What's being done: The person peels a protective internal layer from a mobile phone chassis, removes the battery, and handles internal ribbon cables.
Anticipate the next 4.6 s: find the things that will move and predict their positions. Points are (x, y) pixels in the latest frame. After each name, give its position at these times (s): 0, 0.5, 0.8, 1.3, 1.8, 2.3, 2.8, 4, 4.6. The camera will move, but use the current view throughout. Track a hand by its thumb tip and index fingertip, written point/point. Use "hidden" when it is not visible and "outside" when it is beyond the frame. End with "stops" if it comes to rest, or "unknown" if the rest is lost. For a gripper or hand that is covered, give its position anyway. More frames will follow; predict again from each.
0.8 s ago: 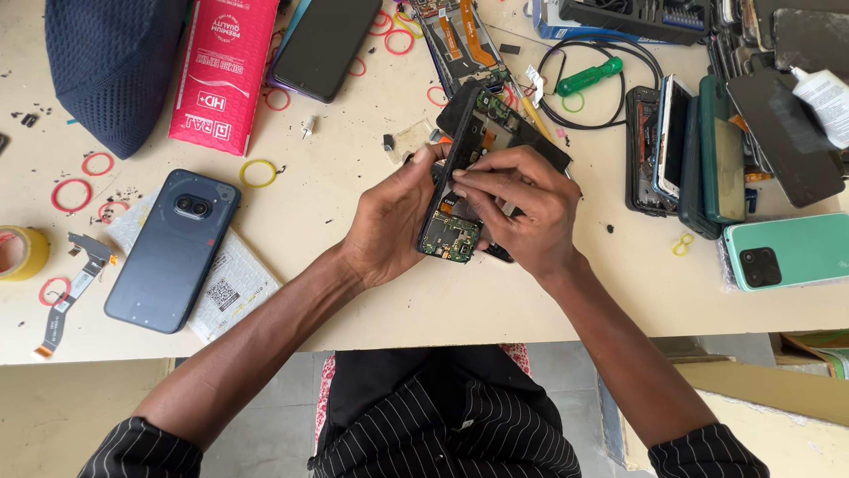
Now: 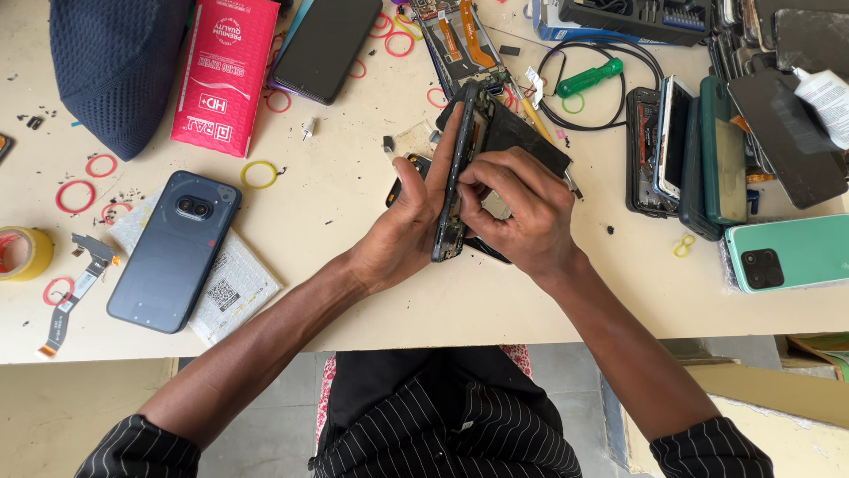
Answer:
opened black phone chassis with exposed circuit boards: (459, 173) (468, 147) (457, 158) (445, 160) (448, 155) (449, 160) (450, 162) (429, 135) (442, 154)
left hand: (385, 169)/(457, 114) (422, 140)/(465, 87) (425, 121)/(448, 82) (412, 120)/(451, 92) (407, 111)/(469, 118) (412, 114)/(461, 99) (433, 132)/(471, 137) (378, 88)/(461, 92) (399, 104)/(473, 109)
right hand: (466, 182)/(471, 171) (470, 160)/(478, 146) (448, 170)/(456, 152) (449, 172)/(445, 159) (444, 173)/(448, 153) (451, 170)/(454, 163) (441, 171)/(455, 159) (455, 178)/(471, 176) (529, 115)/(520, 89)

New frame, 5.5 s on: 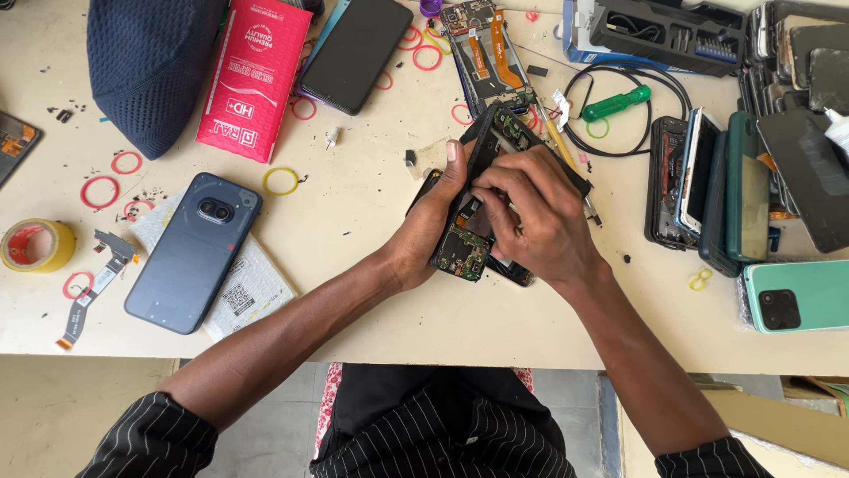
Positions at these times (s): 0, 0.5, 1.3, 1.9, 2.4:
left hand: (449, 145)/(504, 147) (472, 150)/(506, 160) (460, 144)/(496, 171) (460, 142)/(499, 165) (457, 139)/(495, 154)
right hand: (482, 187)/(485, 179) (473, 195)/(483, 189) (475, 205)/(488, 196) (488, 197)/(499, 191) (488, 202)/(500, 198)

